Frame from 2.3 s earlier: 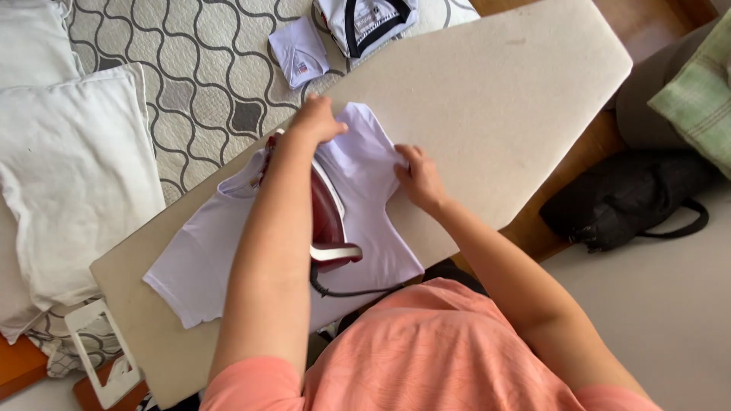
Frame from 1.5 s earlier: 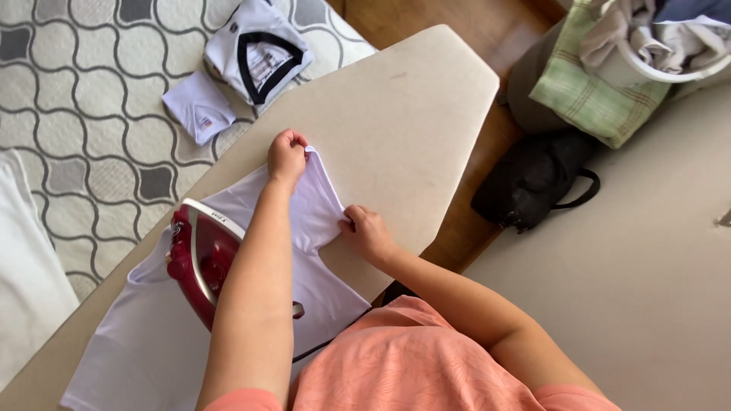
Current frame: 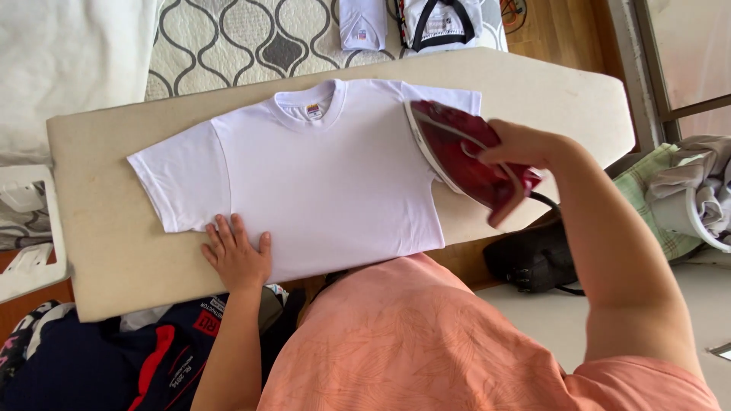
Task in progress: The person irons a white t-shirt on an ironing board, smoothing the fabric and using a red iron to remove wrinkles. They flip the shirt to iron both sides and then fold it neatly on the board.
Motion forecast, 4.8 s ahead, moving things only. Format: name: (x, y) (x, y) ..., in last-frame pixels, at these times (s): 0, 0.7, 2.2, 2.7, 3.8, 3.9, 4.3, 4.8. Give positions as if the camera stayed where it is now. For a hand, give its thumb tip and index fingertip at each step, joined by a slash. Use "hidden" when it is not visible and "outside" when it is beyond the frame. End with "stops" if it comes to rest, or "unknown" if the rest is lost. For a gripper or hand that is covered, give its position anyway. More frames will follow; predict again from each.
red steam iron: (471, 158) (457, 143) (487, 92) (484, 124) (497, 155) (509, 132) (595, 106) (611, 174)
left hand: (267, 235)/(234, 217) (266, 236)/(234, 218) (361, 146)/(356, 129) (276, 245)/(244, 227) (276, 244)/(241, 227) (275, 244)/(240, 227) (269, 245)/(235, 228) (240, 238)/(227, 246)
right hand: (474, 164)/(478, 143) (458, 141)/(469, 111) (487, 102)/(494, 73) (494, 124)/(499, 95) (513, 151)/(518, 126) (527, 131)/(535, 106) (602, 137)/(636, 127) (561, 203)/(576, 212)

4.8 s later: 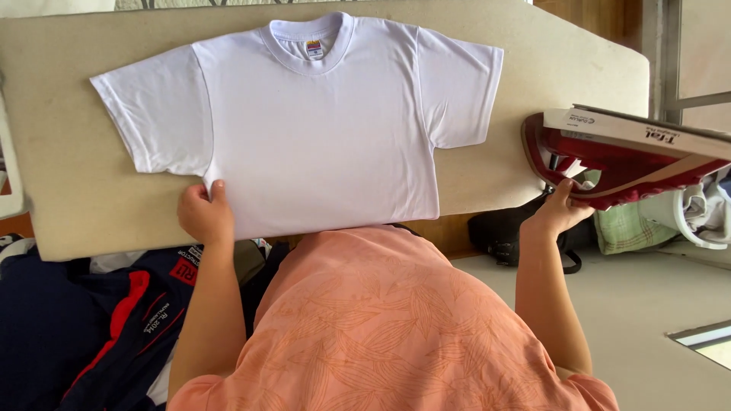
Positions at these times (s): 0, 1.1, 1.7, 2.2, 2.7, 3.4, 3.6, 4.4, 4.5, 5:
white t-shirt: (320, 137) (325, 92) (338, 115) (326, 110) (322, 113) (321, 112) (314, 117) stops
red steam iron: (623, 158) (608, 156) (608, 156) (608, 156) (608, 156) (608, 156) (608, 156) (380, 49) (352, 42) (365, 96)
left hand: (221, 184)/(205, 191) outside (179, 4)/(170, 13) (220, 149)/(210, 153) (205, 202)/(200, 197) (209, 212)/(205, 205) (207, 219)/(203, 206) stops
right hand: (562, 183)/(575, 193) outside outside (429, 110)/(440, 107) (437, 173)/(437, 168) (453, 191)/(460, 183) (542, 189)/(570, 199) (401, 31)/(405, 12) (376, 14)/(369, 7) (391, 94)/(377, 79)

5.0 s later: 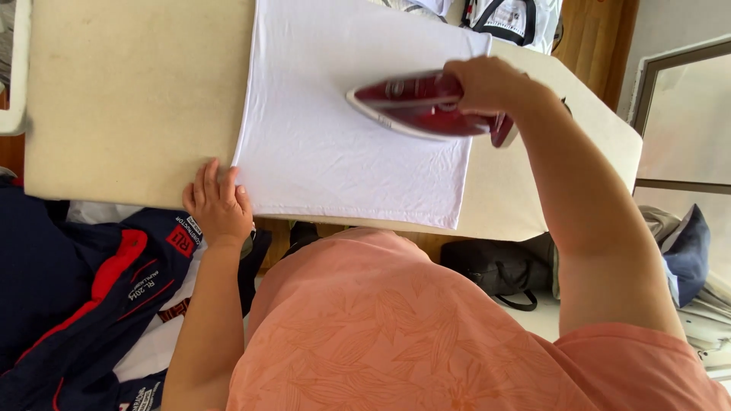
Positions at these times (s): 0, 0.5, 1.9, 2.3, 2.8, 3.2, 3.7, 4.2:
red steam iron: (428, 105) (427, 190) (483, 85) (481, 103) (473, 199) (472, 157) (458, 35) (394, 123)
left hand: (238, 187)/(236, 171) (337, 159)/(343, 144) (397, 208)/(407, 168) (397, 209)/(408, 169) (403, 212)/(409, 174) (402, 214)/(410, 179) (385, 242)/(401, 212) (354, 220)/(358, 200)
right hand: (461, 109)/(449, 93) (459, 210)/(447, 197) (510, 40)/(519, 35) (505, 60)/(513, 57) (480, 178)/(500, 162) (490, 130)/(511, 118) (464, 1)/outside (400, 127)/(390, 89)

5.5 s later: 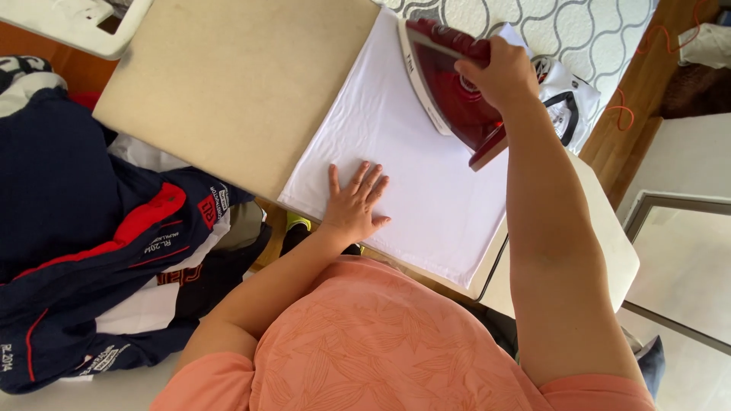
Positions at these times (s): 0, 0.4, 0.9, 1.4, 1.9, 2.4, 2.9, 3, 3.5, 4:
red steam iron: (457, 89) (431, 120) (379, 210) (408, 113) (422, 44) (345, 150) (306, 193) (314, 197) (390, 231) (449, 270)
left hand: (390, 216)/(385, 174) (336, 200)/(317, 159) (307, 204)/(281, 166) (298, 198)/(292, 168) (297, 199)/(289, 169) (284, 201)/(265, 170) (221, 186)/(212, 153) (238, 181)/(238, 147) (341, 175)/(355, 160) (365, 202)/(364, 164)
right hand: (460, 65)/(485, 63) (430, 104)/(441, 96) (381, 229)/(390, 196) (410, 101)/(433, 87) (418, 9)/(441, 13) (345, 140)/(356, 132) (308, 200)/(319, 186) (315, 204)/(328, 189) (394, 246)/(397, 217) (454, 290)/(454, 261)

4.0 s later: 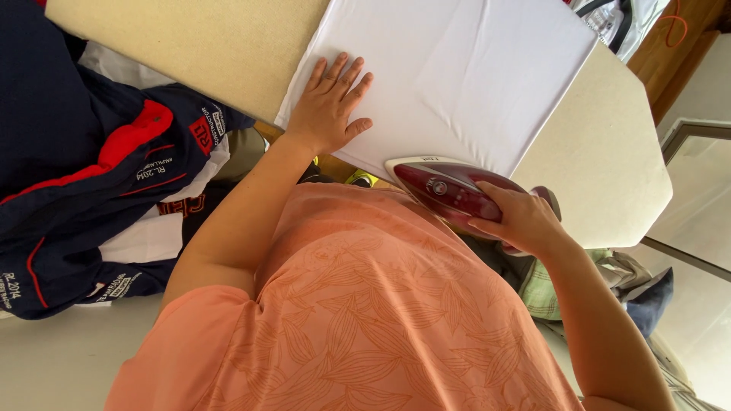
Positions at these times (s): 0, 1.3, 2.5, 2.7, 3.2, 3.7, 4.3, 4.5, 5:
red steam iron: (466, 196) (525, 21) (454, 178) (478, 146) (572, 67) (551, 127) (539, 154) (557, 107) (463, 2)
left hand: (373, 120)/(371, 74) (348, 109)/(325, 52) (345, 111)/(324, 54) (346, 111)/(325, 54) (347, 107)/(323, 53) (348, 108)/(325, 54) (347, 111)/(325, 56) (346, 109)/(323, 56) (341, 108)/(319, 56)
right hand: (470, 217)/(472, 187) outside (460, 195)/(477, 168) (488, 154)/(515, 135) (613, 19)/(637, 35) (592, 97)/(597, 116) (569, 133)/(582, 151) (599, 75)/(607, 94) outside

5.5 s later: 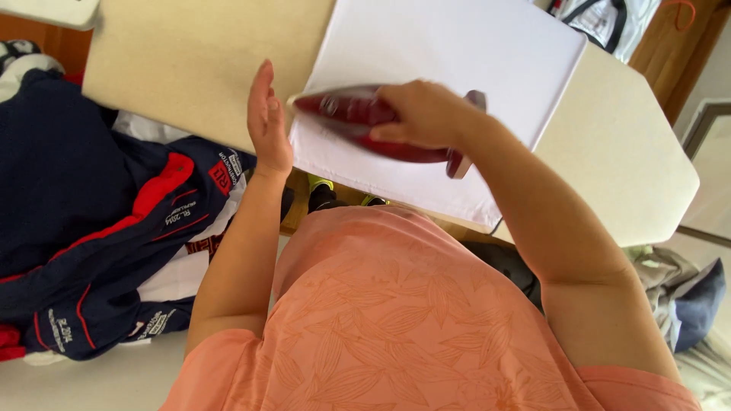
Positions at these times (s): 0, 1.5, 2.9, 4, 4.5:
white t-shirt: (440, 74) (440, 74) (437, 95) (501, 178) (504, 164)
red steam iron: (377, 123) (597, 139) (658, 228) stops
left hand: (277, 100)/(270, 68) (398, 146)/(390, 96) (343, 67)/(326, 58) (504, 36)/(508, 11) (546, 1)/outside
right hand: (374, 131)/(390, 116) (622, 131)/(642, 124) (497, 171)/(499, 175) (610, 357)/(600, 348) (620, 349)/(620, 343)

